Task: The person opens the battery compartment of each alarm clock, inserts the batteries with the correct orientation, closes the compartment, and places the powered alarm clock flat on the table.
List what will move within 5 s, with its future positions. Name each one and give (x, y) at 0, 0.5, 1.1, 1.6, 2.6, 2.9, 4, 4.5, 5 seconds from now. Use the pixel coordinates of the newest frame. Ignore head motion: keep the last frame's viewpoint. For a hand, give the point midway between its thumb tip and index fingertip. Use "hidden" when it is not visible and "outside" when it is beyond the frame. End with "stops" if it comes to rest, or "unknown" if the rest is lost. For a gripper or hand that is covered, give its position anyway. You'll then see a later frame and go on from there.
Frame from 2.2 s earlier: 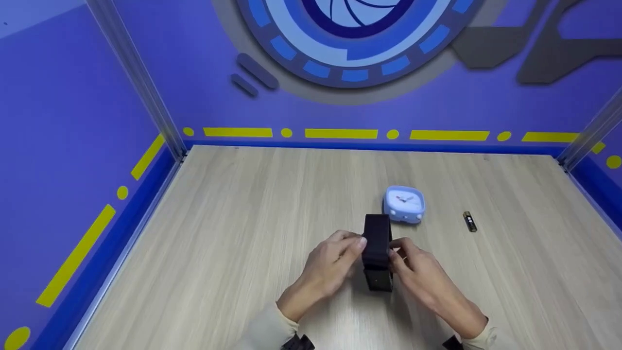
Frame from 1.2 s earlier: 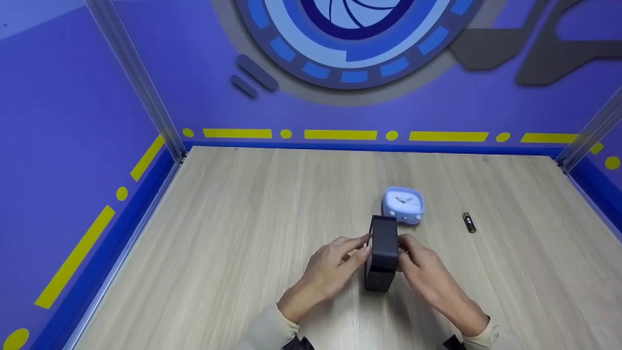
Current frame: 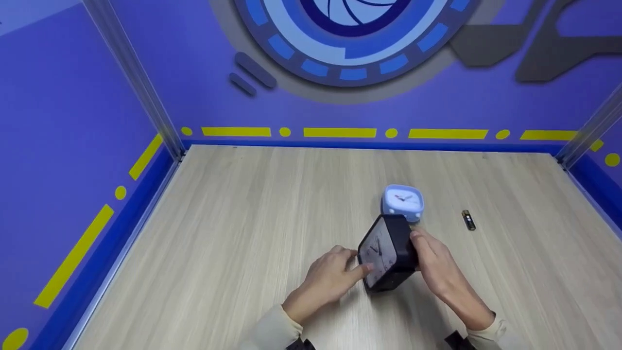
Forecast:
black rectangular alarm clock: (388, 253) (389, 253) (392, 252) (391, 252) (389, 255) (388, 255) (381, 258) (378, 260) (376, 261)
left hand: (368, 262) (370, 268) (373, 271) (370, 272) (370, 273) (369, 273) (359, 266) (354, 261) (354, 263)
right hand: (411, 238) (419, 229) (424, 229) (426, 231) (424, 241) (420, 242) (419, 256) (416, 261) (415, 265)

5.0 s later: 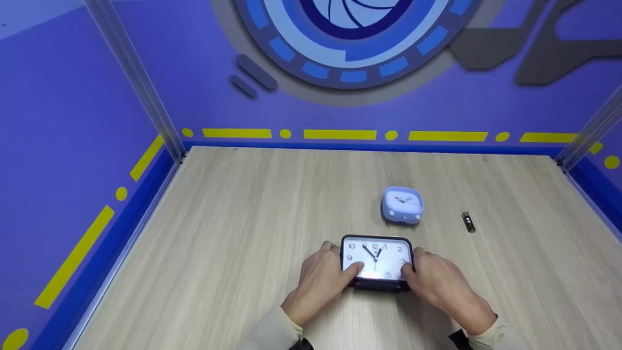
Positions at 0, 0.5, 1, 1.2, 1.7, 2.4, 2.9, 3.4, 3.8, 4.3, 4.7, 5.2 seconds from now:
black rectangular alarm clock: (376, 262) (376, 264) (376, 264) (376, 264) (371, 261) (360, 253) (353, 249) (344, 241) (338, 236) (330, 230) (325, 226) (321, 223)
left hand: (354, 264) (354, 264) (345, 261) (345, 259) (341, 257) (330, 252) (323, 248) (315, 239) (309, 236) (303, 232) (298, 227) (295, 223)
right hand: (414, 267) (415, 269) (417, 271) (417, 270) (412, 267) (400, 259) (393, 253) (383, 245) (376, 241) (367, 233) (361, 230) (356, 225)

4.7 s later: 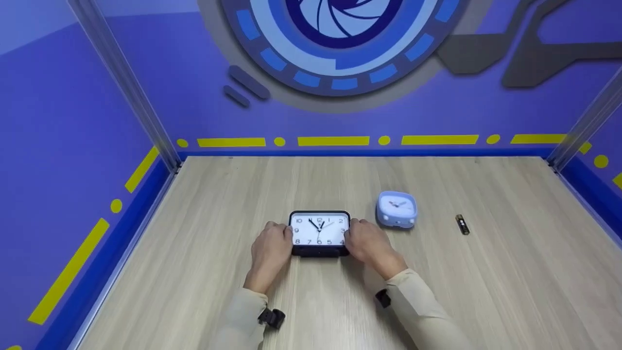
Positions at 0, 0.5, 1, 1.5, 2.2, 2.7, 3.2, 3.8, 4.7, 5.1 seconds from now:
black rectangular alarm clock: (320, 232) (315, 229) (311, 226) (308, 225) (303, 223) stops
left hand: (293, 234) (290, 231) (284, 228) (281, 227) (277, 226) (276, 225) (278, 214) (302, 211) (329, 209) (357, 210)
right hand: (356, 235) (351, 231) (346, 229) (342, 228) (338, 225) (337, 224) (344, 222) (359, 221) (375, 212) (380, 208)

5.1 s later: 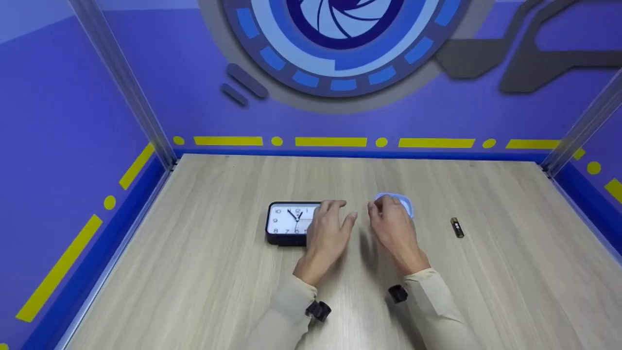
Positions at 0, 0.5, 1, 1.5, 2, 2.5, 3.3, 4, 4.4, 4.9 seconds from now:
small light blue alarm clock: (394, 209) (391, 210) (391, 210) (392, 211) (386, 213) (384, 214) (382, 217) (379, 228) (378, 233) (376, 240)
left hand: (353, 211) (367, 211) (374, 210) (373, 211) (372, 215) (370, 217) (369, 222) (366, 233) (364, 239) (362, 245)
right hand: (376, 209) (393, 206) (408, 206) (412, 216) (405, 222) (409, 222) (407, 227) (405, 238) (404, 242) (404, 250)

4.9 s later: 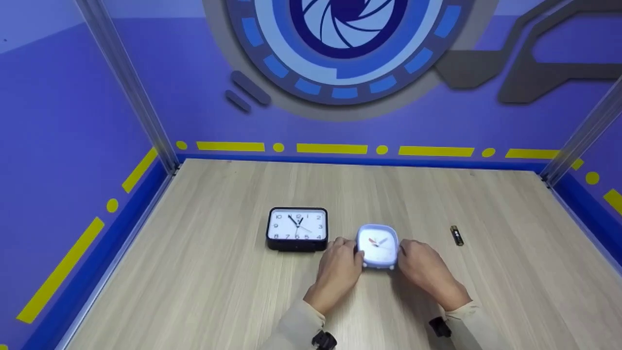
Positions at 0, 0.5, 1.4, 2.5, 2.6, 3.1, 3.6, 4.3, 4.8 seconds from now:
small light blue alarm clock: (376, 247) (373, 256) (365, 273) (364, 279) stops
left hand: (362, 251) (357, 262) (349, 285) (345, 291) (345, 291) (347, 288) (350, 287) (360, 289) (360, 289)
right hand: (404, 257) (400, 265) (392, 282) (391, 289) (390, 287) (387, 285) (387, 283) stops

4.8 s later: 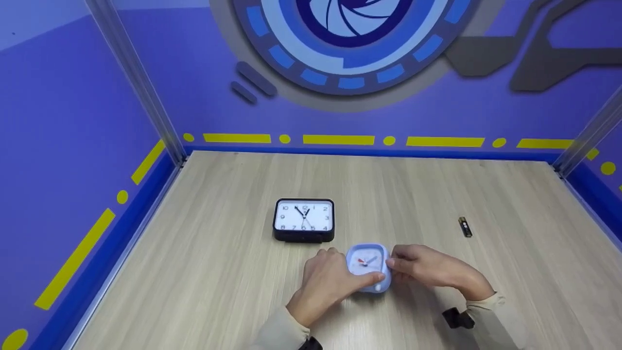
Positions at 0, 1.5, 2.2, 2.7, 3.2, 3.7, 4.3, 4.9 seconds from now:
small light blue alarm clock: (367, 267) (367, 259) (360, 257) (355, 257) (357, 257) (356, 256) (359, 257) (362, 261)
left hand: (366, 279) (364, 265) (364, 261) (361, 253) (356, 248) (346, 244) (345, 256) (346, 263)
right hand: (393, 270) (385, 259) (377, 256) (376, 262) (376, 266) (375, 267) (382, 263) (386, 262)

